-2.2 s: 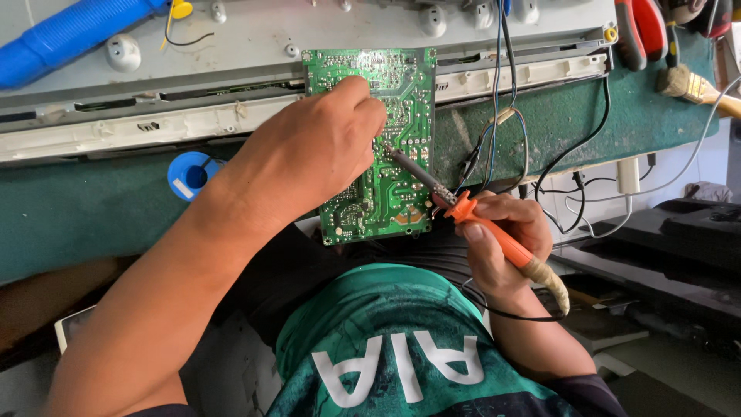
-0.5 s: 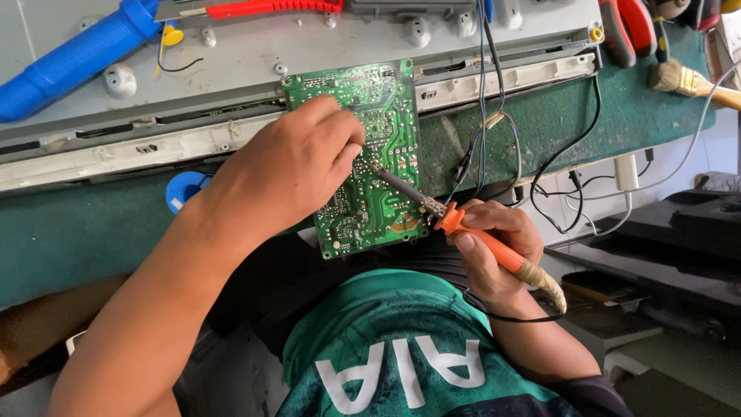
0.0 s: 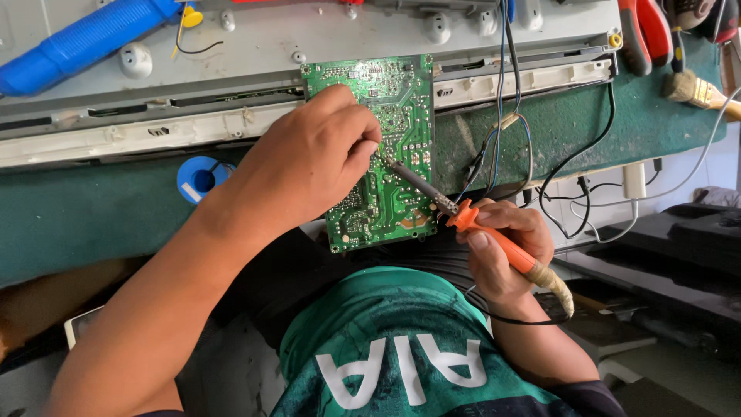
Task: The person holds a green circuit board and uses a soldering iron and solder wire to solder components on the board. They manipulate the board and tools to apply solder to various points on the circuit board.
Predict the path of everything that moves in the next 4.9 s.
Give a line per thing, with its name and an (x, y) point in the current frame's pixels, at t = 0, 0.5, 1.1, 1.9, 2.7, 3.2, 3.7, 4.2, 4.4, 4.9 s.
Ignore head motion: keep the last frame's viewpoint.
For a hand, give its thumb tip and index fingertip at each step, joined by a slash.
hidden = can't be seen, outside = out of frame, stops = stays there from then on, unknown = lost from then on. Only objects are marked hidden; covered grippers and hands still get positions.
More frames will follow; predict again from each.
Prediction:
left hand: (370, 151)/(364, 155) (369, 146)/(352, 157) (369, 142)/(357, 153) (372, 142)/(361, 150) (361, 146)/(349, 160) (353, 141)/(347, 159) (353, 140)/(347, 160) (348, 140)/(348, 160) stops
right hand: (480, 241)/(490, 232) (479, 236)/(491, 227) (467, 228)/(480, 224) (469, 229)/(480, 225) (466, 228)/(478, 223) (471, 229)/(481, 224) (471, 228)/(482, 224) (468, 226)/(481, 223) (468, 226)/(480, 223) (479, 233)/(487, 225)

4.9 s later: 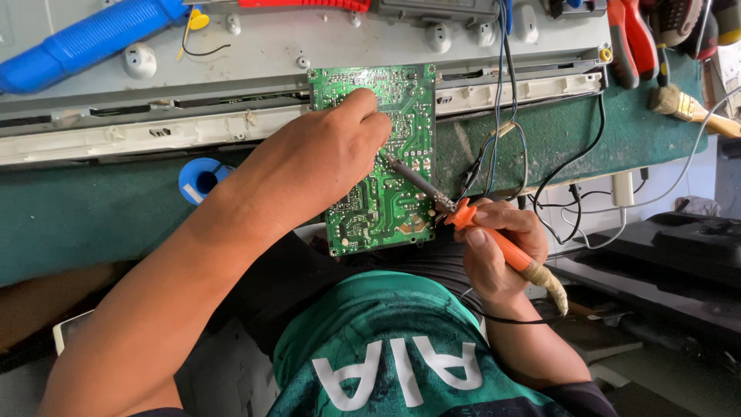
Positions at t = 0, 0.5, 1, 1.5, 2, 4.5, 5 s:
green circuit board: (376, 160) (377, 162) (380, 170) (392, 179) (402, 178) hidden hidden
orange-handled soldering iron: (475, 225) (503, 323) (502, 346) (523, 373) (543, 381) outside outside
left hand: (348, 147)/(351, 167) (348, 144)/(348, 172) (372, 156)/(359, 168) (368, 174)/(373, 148) (376, 176)/(391, 161) unknown
right hand: (478, 238)/(486, 231) (507, 336)/(503, 324) (487, 339)/(484, 335) (505, 360)/(502, 351) (528, 378)/(523, 364) outside outside

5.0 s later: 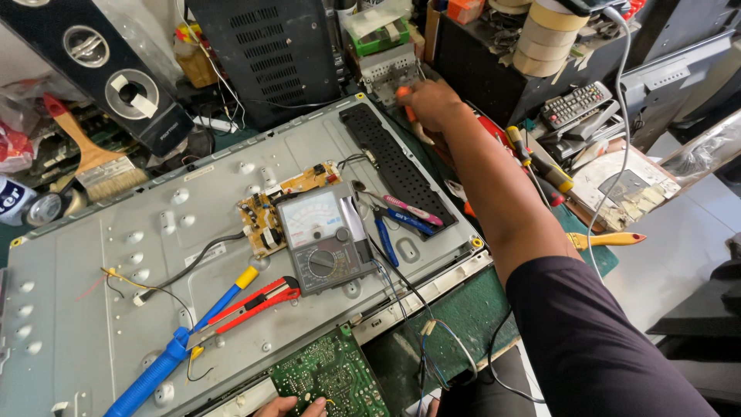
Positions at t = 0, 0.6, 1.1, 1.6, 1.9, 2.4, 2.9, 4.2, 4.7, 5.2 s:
green circuit board: hidden outside outside (330, 416) stops
orange-handled soldering iron: (406, 102) (399, 121) hidden hidden hidden hidden hidden hidden hidden hidden
right hand: (413, 122)/(394, 110) (433, 149)/(423, 136) (426, 385)/(420, 377) (392, 413)/(387, 385) stops

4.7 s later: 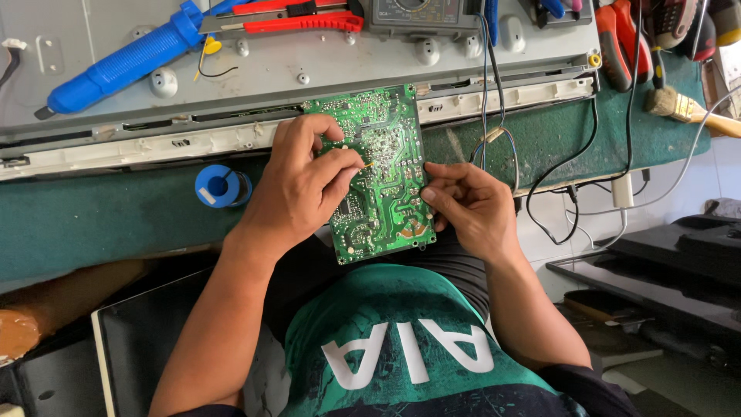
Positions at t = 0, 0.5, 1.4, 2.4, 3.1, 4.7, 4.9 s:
green circuit board: (370, 173) (371, 173) (372, 175) (389, 165) (383, 165) hidden (361, 146)
left hand: (355, 169)/(355, 171) (355, 172)/(356, 168) (359, 174)/(363, 172) (327, 226)/(313, 201) (317, 200)/(309, 198) unknown
right hand: (429, 201)/(432, 177) (429, 201)/(432, 176) (429, 200)/(432, 175) (450, 193)/(470, 189) (434, 169)/(445, 163) (549, 202)/(541, 201) (614, 103)/(611, 111)

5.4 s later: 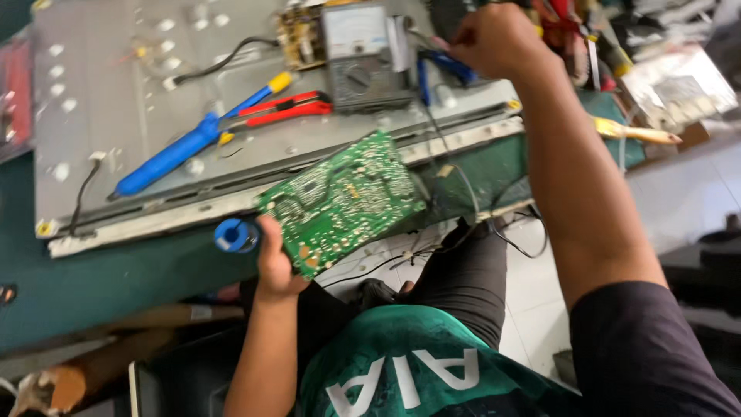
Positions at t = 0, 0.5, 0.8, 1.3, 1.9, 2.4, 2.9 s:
pink and white toothbrush: (442, 45) (469, 184) (397, 208) (387, 217) (426, 227) (543, 100) (528, 108)
left hand: (266, 225)/(305, 202) (284, 228)/(325, 210) (285, 238)/(317, 216) (283, 237)/(314, 213) (273, 237)/(307, 209) (280, 209)/(313, 182) (259, 209)/(272, 213)
right hand: (435, 47)/(459, 50) (475, 187)/(479, 177) (413, 241)/(407, 233) (396, 238)/(400, 242) (455, 246)/(460, 252) (566, 123)/(581, 104) (443, 256)/(446, 249)

